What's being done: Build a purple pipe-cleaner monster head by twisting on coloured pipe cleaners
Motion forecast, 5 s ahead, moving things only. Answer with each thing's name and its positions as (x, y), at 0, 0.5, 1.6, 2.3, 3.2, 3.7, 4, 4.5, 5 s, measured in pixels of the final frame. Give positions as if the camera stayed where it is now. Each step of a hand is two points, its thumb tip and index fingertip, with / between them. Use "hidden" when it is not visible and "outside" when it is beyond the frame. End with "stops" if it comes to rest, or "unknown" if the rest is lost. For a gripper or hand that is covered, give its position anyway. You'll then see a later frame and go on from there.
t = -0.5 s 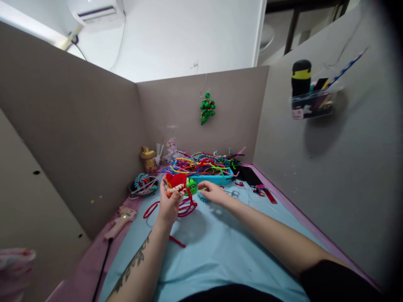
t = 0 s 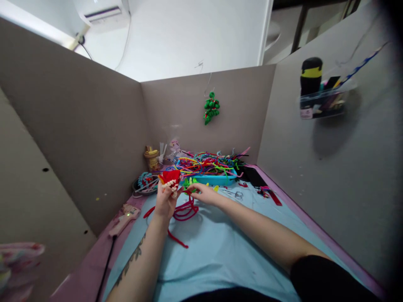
red pipe-cleaner monster head: (170, 180) (164, 178) hidden (179, 185) (203, 198) (210, 201) (218, 209) (217, 200) (207, 193)
purple pipe-cleaner head frame with red loops: (185, 209) (187, 197) (183, 216) (215, 187) (218, 198) (225, 197) (228, 195) (230, 188) (220, 189)
right hand: (193, 195)/(186, 191) (195, 187)/(198, 190) (181, 209)/(175, 203) (218, 179)/(219, 179) (216, 188)/(216, 188) (218, 188)/(219, 189) (218, 187)/(218, 188) (220, 185)/(220, 183) (220, 184)/(217, 183)

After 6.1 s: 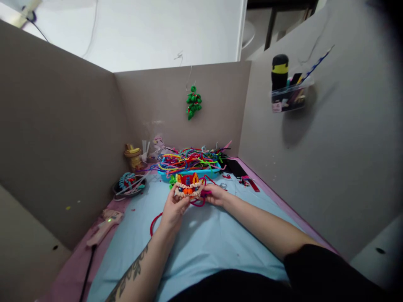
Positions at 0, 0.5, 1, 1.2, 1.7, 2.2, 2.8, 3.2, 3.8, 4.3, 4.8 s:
red pipe-cleaner monster head: (188, 187) (186, 186) (186, 187) (186, 188) (189, 192) (190, 192) (192, 191) (193, 194) (194, 195) (191, 190) (188, 188)
purple pipe-cleaner head frame with red loops: (203, 193) (201, 191) (201, 189) (201, 189) (204, 189) (206, 187) (207, 186) (207, 188) (208, 191) (204, 192) (204, 193)
left hand: (190, 197)/(178, 183) (185, 195)/(179, 185) (183, 197)/(178, 185) (184, 199)/(178, 186) (185, 205)/(182, 189) (186, 205)/(185, 191) (187, 204)/(185, 191) (189, 206)/(188, 191) (189, 206)/(188, 189) (187, 202)/(185, 186) (184, 200)/(180, 186)
right hand: (200, 188)/(198, 187) (201, 185)/(198, 185) (200, 184)/(199, 183) (201, 185)/(199, 184) (201, 185)/(201, 183) (204, 185)/(202, 180) (207, 182)/(204, 177) (206, 184)/(203, 179) (203, 189)/(202, 184) (201, 193)/(199, 186) (200, 194)/(197, 188)

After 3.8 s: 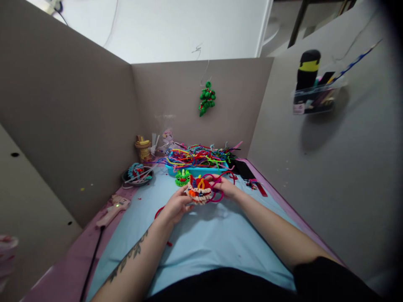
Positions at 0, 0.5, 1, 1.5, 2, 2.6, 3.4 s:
red pipe-cleaner monster head: (200, 190) (197, 185) (194, 184) (196, 186) (192, 182) (190, 182) hidden
purple pipe-cleaner head frame with red loops: (214, 189) (210, 190) (209, 190) (210, 189) (208, 188) (206, 189) (205, 193)
left hand: (194, 201)/(194, 185) (193, 196)/(191, 181) (189, 194)/(186, 181) (190, 195)/(187, 182) (187, 187)/(185, 179) (194, 191)/(186, 180) unknown

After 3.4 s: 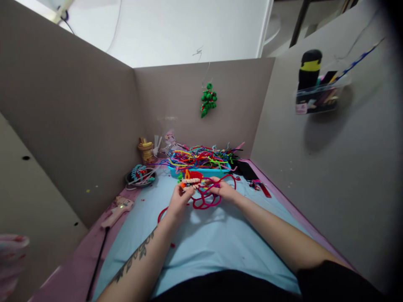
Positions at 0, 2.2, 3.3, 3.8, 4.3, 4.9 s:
purple pipe-cleaner head frame with red loops: (208, 194) (197, 191) (197, 192) (197, 193) (198, 190) (205, 165)

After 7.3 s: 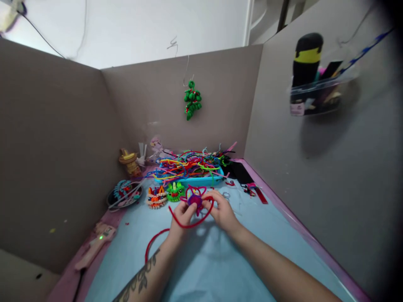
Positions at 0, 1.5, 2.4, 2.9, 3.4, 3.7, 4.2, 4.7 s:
purple pipe-cleaner head frame with red loops: (195, 202) (201, 200) (187, 209) (185, 209) stops
left hand: (196, 202)/(196, 203) (188, 206)/(185, 201) (189, 218)/(181, 207) (189, 217)/(181, 204) (188, 217)/(179, 204) stops
right hand: (204, 200)/(202, 199) (210, 197)/(210, 200) (193, 212)/(195, 216) (192, 210)/(194, 212) (193, 210)/(192, 212) (191, 213)/(190, 212) (191, 213)/(194, 219) (194, 215)/(193, 212)

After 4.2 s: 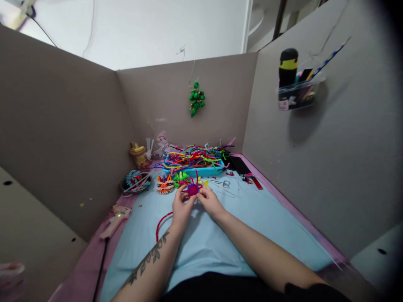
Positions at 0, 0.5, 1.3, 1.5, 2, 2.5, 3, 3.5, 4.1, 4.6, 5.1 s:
left hand: (196, 196)/(187, 186) (196, 196)/(186, 185) (192, 193)/(192, 193) (193, 194)/(193, 192) (195, 195)/(194, 191) (196, 196)/(192, 191) stops
right hand: (198, 194)/(200, 199) (200, 195)/(199, 192) (199, 195)/(193, 196) (199, 195)/(197, 194) (198, 192)/(199, 195) (196, 193)/(196, 196) (204, 184)/(205, 190) (197, 193)/(198, 192) (200, 194)/(199, 186) (200, 189)/(200, 192) (200, 191)/(203, 195)

